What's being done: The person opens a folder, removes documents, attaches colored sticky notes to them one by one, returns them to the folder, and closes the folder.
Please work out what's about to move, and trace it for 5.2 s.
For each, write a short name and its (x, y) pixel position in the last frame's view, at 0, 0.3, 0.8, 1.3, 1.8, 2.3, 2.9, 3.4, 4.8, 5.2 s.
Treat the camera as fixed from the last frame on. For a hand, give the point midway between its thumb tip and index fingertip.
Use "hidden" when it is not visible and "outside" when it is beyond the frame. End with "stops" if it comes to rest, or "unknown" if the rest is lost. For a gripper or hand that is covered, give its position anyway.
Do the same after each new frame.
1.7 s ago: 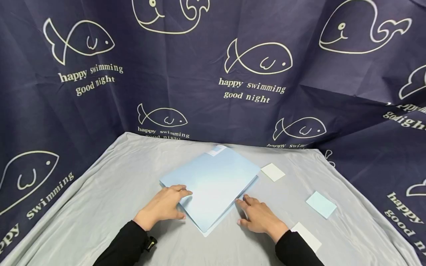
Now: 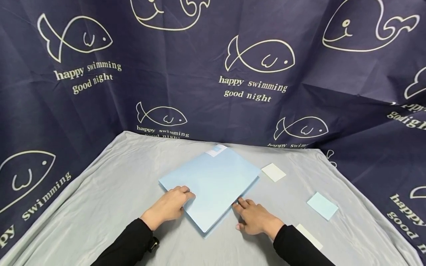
light blue folder: (210, 185) (211, 186) (214, 190) (214, 192) (215, 192) (208, 185) (192, 185) (183, 185) (183, 189) (182, 189)
left hand: (185, 203) (188, 207) (199, 218) (203, 222) (204, 220) (189, 201) (165, 199) (128, 182) (118, 210) (128, 213)
right hand: (233, 219) (234, 219) (238, 232) (236, 239) (239, 233) (239, 234) (242, 234) (242, 235) (246, 225) (247, 225)

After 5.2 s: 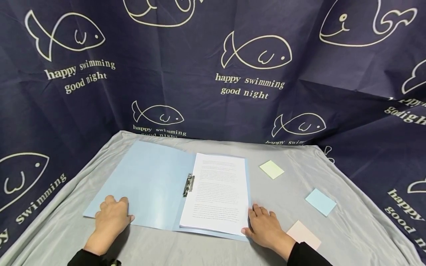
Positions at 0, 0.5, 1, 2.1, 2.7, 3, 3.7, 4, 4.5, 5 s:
left hand: (125, 214) (138, 210) (153, 205) (181, 215) (182, 209) (180, 206) (180, 218) stops
right hand: (245, 223) (244, 223) (244, 224) (245, 224) (244, 224) (244, 224) (236, 214) (230, 218) (228, 221) (238, 223)

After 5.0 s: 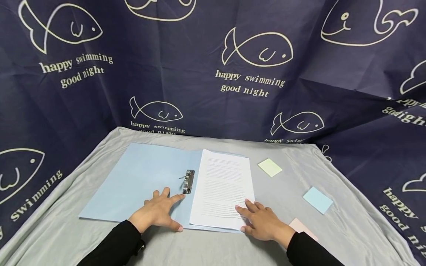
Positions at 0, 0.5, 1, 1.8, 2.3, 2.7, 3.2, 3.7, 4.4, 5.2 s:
pink sticky note pad: (302, 229) (302, 229) (302, 229) (296, 236) (294, 235) (292, 233) (274, 205) (237, 198) (220, 198) (215, 197)
left hand: (181, 215) (181, 215) (179, 216) (179, 216) (180, 216) (177, 215) (183, 202) (212, 198) stops
right hand: (237, 221) (241, 223) (249, 218) (296, 245) (295, 243) (293, 237) (274, 207) (236, 196) (215, 203) (213, 201)

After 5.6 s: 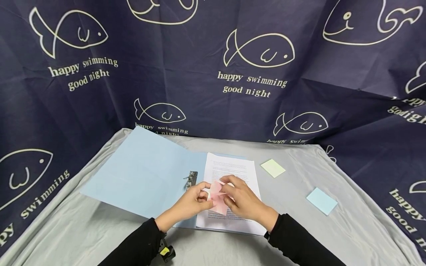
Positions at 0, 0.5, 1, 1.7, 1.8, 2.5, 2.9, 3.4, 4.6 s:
pink sticky note pad: (217, 200) (216, 201) (215, 203) (213, 208) (213, 208) (212, 206) (210, 206) (205, 208) (181, 249)
single pink sticky note: (218, 190) (222, 191) (224, 188) (226, 191) (227, 190) (231, 188) (236, 185) (239, 183) (230, 179)
left hand: (213, 200) (208, 202) (206, 204) (202, 208) (202, 208) (200, 208) (198, 209) (194, 210) (169, 248)
right hand: (221, 198) (221, 196) (226, 193) (229, 194) (230, 194) (233, 189) (238, 186) (240, 186) (233, 177)

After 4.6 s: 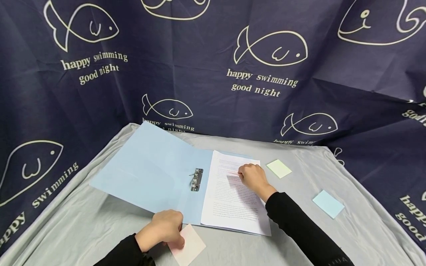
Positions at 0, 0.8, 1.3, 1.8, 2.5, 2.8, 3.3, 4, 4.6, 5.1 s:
left hand: (175, 243) (194, 239) (195, 240) (198, 236) (206, 222) (210, 218) stops
right hand: (239, 176) (235, 178) (234, 186) (232, 189) (225, 185) (225, 185) (224, 185) (241, 185) (245, 185) (239, 179)

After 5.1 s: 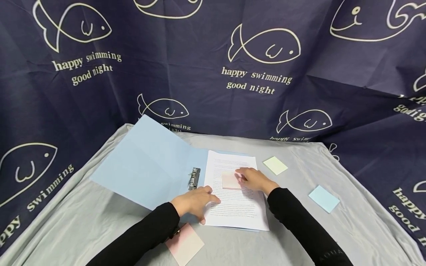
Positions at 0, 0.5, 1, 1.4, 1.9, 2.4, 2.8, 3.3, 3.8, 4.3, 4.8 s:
right hand: (236, 177) (219, 182) (218, 183) (219, 183) (230, 183) (238, 183) (239, 184) (247, 184) (269, 192) stops

